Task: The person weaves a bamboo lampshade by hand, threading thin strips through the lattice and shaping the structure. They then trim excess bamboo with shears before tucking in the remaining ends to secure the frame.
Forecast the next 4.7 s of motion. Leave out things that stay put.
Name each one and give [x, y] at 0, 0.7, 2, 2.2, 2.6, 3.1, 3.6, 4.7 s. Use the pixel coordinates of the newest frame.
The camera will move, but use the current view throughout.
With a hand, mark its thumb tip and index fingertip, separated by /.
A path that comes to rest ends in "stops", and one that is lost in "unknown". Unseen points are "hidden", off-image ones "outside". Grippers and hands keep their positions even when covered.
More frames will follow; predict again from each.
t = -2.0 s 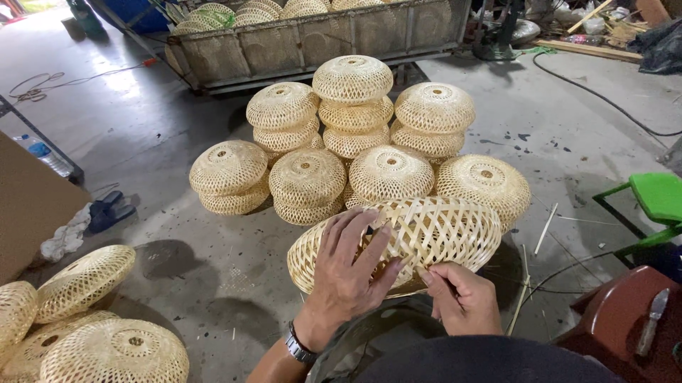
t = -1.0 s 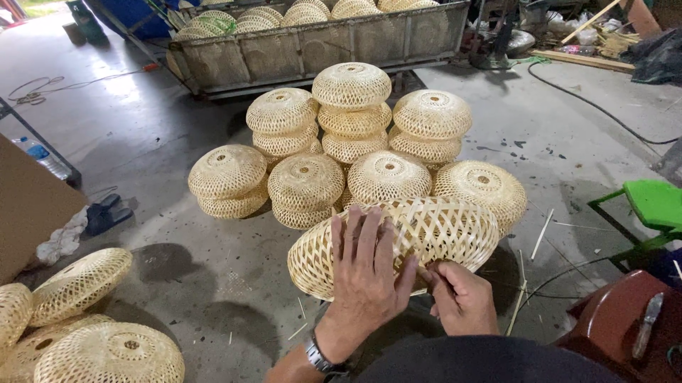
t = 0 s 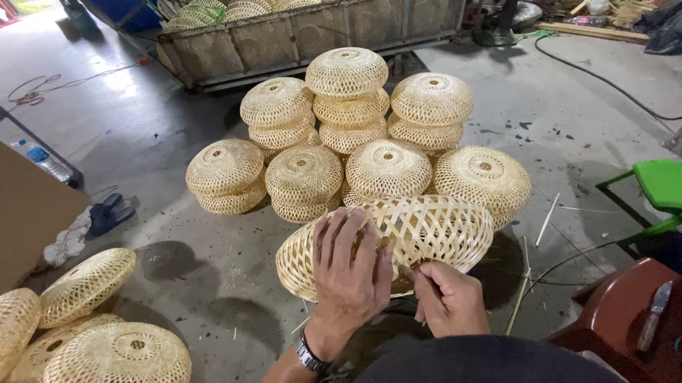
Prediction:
left hand: [388, 247]/[372, 225] [393, 246]/[373, 224] [390, 238]/[376, 212] [388, 232]/[371, 209] [386, 233]/[368, 213] [388, 234]/[372, 210] [375, 248]/[375, 223] [352, 253]/[358, 201]
right hand: [417, 275]/[414, 283] [415, 278]/[414, 285] [412, 273]/[410, 280] [411, 273]/[409, 277] [412, 275]/[410, 279] [411, 275]/[411, 277] [423, 277]/[430, 264] [423, 292]/[442, 276]

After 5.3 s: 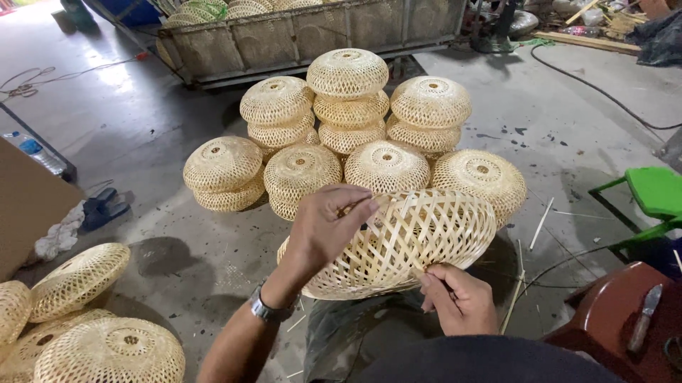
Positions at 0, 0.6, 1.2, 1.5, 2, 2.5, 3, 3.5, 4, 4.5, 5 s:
woven bamboo lampshade: [388, 245] [387, 247] [385, 246] [391, 257] [393, 257] [390, 206] [378, 170] [375, 193] [383, 211] [383, 214] [370, 177]
thin bamboo strip: [416, 266] [428, 287] [426, 289] [432, 298] hidden hidden hidden hidden hidden hidden hidden
left hand: [374, 205]/[373, 204] [369, 201]/[369, 207] [363, 199]/[360, 206] [366, 203]/[357, 222] [378, 221]/[384, 226] [374, 207]/[372, 191] [380, 202]/[370, 166] [377, 200]/[366, 195] [391, 208]/[357, 214] [390, 217]/[375, 209] [376, 201]/[356, 200]
right hand: [425, 278]/[419, 277] [390, 258]/[403, 193] [392, 265]/[404, 198] [405, 283]/[415, 214] [419, 296]/[422, 234] [421, 269]/[421, 222] [441, 256]/[461, 215] [432, 246]/[428, 220] [405, 242]/[410, 241] [398, 248]/[406, 242] [435, 239]/[475, 186]

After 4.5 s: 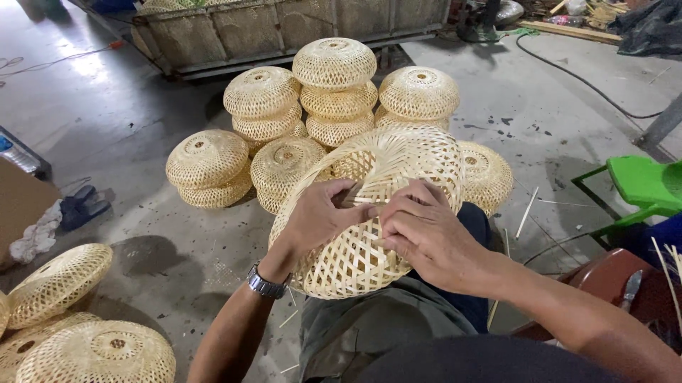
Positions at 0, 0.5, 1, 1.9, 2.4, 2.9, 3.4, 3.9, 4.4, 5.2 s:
woven bamboo lampshade: [368, 211] [354, 172] [350, 168] [370, 174] [373, 189] [362, 199] [361, 201] stops
left hand: [375, 213]/[361, 204] [361, 197]/[340, 196] [376, 208]/[343, 180] [385, 221]/[364, 192] [385, 230]/[354, 188] [379, 239]/[336, 200] [372, 245]/[334, 201] [367, 243]/[336, 198] [366, 241]/[333, 200] [370, 246]/[333, 195]
right hand: [384, 246]/[392, 239] [421, 234]/[461, 179] [413, 228]/[442, 181] [422, 231]/[452, 195] [414, 231]/[442, 197] [404, 242]/[427, 203] [401, 244]/[424, 204] [398, 248]/[419, 205] [396, 246]/[418, 203] [388, 240]/[413, 197]

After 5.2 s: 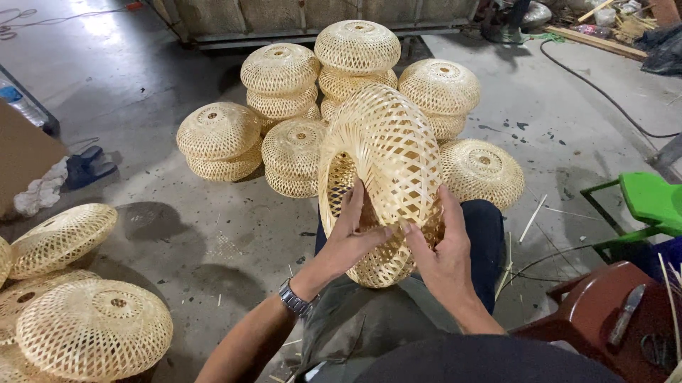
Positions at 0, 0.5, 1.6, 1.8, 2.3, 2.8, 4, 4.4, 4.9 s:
woven bamboo lampshade: [380, 185] [381, 184] [381, 171] [381, 165] [381, 167] [377, 192] [339, 202] [344, 201] [342, 194]
left hand: [391, 230]/[357, 176] [384, 230]/[366, 174] [397, 230]/[370, 172] [398, 227]/[369, 164] [387, 215]/[361, 153] [368, 208]/[382, 159] [323, 214]/[335, 162] [330, 203]/[338, 156] [312, 189]/[319, 147]
right hand: [410, 226]/[440, 186] [412, 228]/[442, 190] [421, 228]/[455, 187] [419, 226]/[458, 184] [409, 243]/[454, 192] [396, 255]/[405, 208] [385, 243]/[400, 157] [373, 235]/[397, 169] [349, 231]/[376, 174]

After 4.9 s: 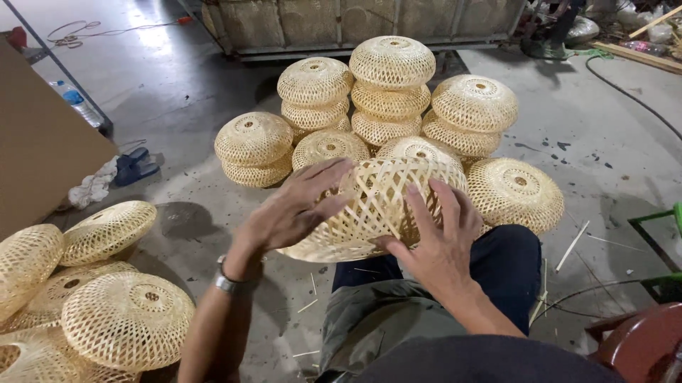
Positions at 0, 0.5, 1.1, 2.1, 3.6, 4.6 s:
woven bamboo lampshade: [373, 210] [371, 201] [371, 202] [370, 202] [399, 193] [389, 159]
left hand: [344, 203]/[352, 163] [367, 156]/[356, 151] [372, 170]/[355, 154] [369, 160]/[348, 162] [401, 226]/[372, 204] [423, 225]/[376, 188]
right hand: [377, 247]/[408, 192] [391, 238]/[403, 227] [396, 227]/[391, 231] [393, 227]/[389, 232] [444, 244]/[469, 194] [451, 245]/[470, 217]

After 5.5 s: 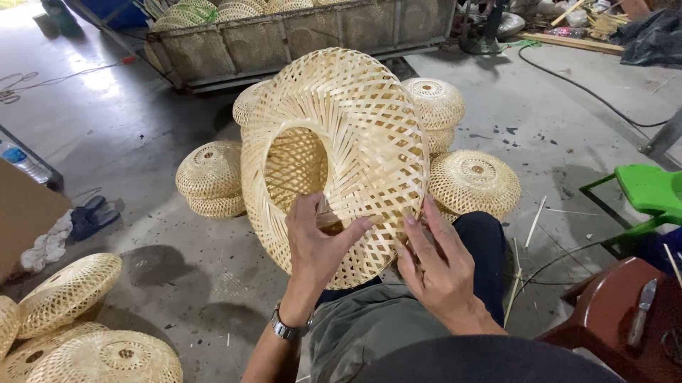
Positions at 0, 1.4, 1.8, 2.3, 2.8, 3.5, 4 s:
woven bamboo lampshade: [336, 168] [357, 224] [340, 243] [347, 231] [356, 232] [354, 226] [345, 230]
thin bamboo strip: hidden hidden hidden [378, 260] [373, 254] [373, 244] [482, 299]
left hand: [370, 225]/[328, 199] [334, 219]/[338, 209] [306, 205]/[315, 185] [331, 213]/[323, 188] [352, 227]/[328, 185] [356, 224]/[325, 179] [319, 204]/[336, 191]
right hand: [404, 245]/[409, 216] [394, 264]/[402, 196] [365, 268]/[372, 195] [377, 270]/[390, 251] [380, 258]/[383, 256] [379, 248]/[384, 246] [384, 256]/[383, 248]

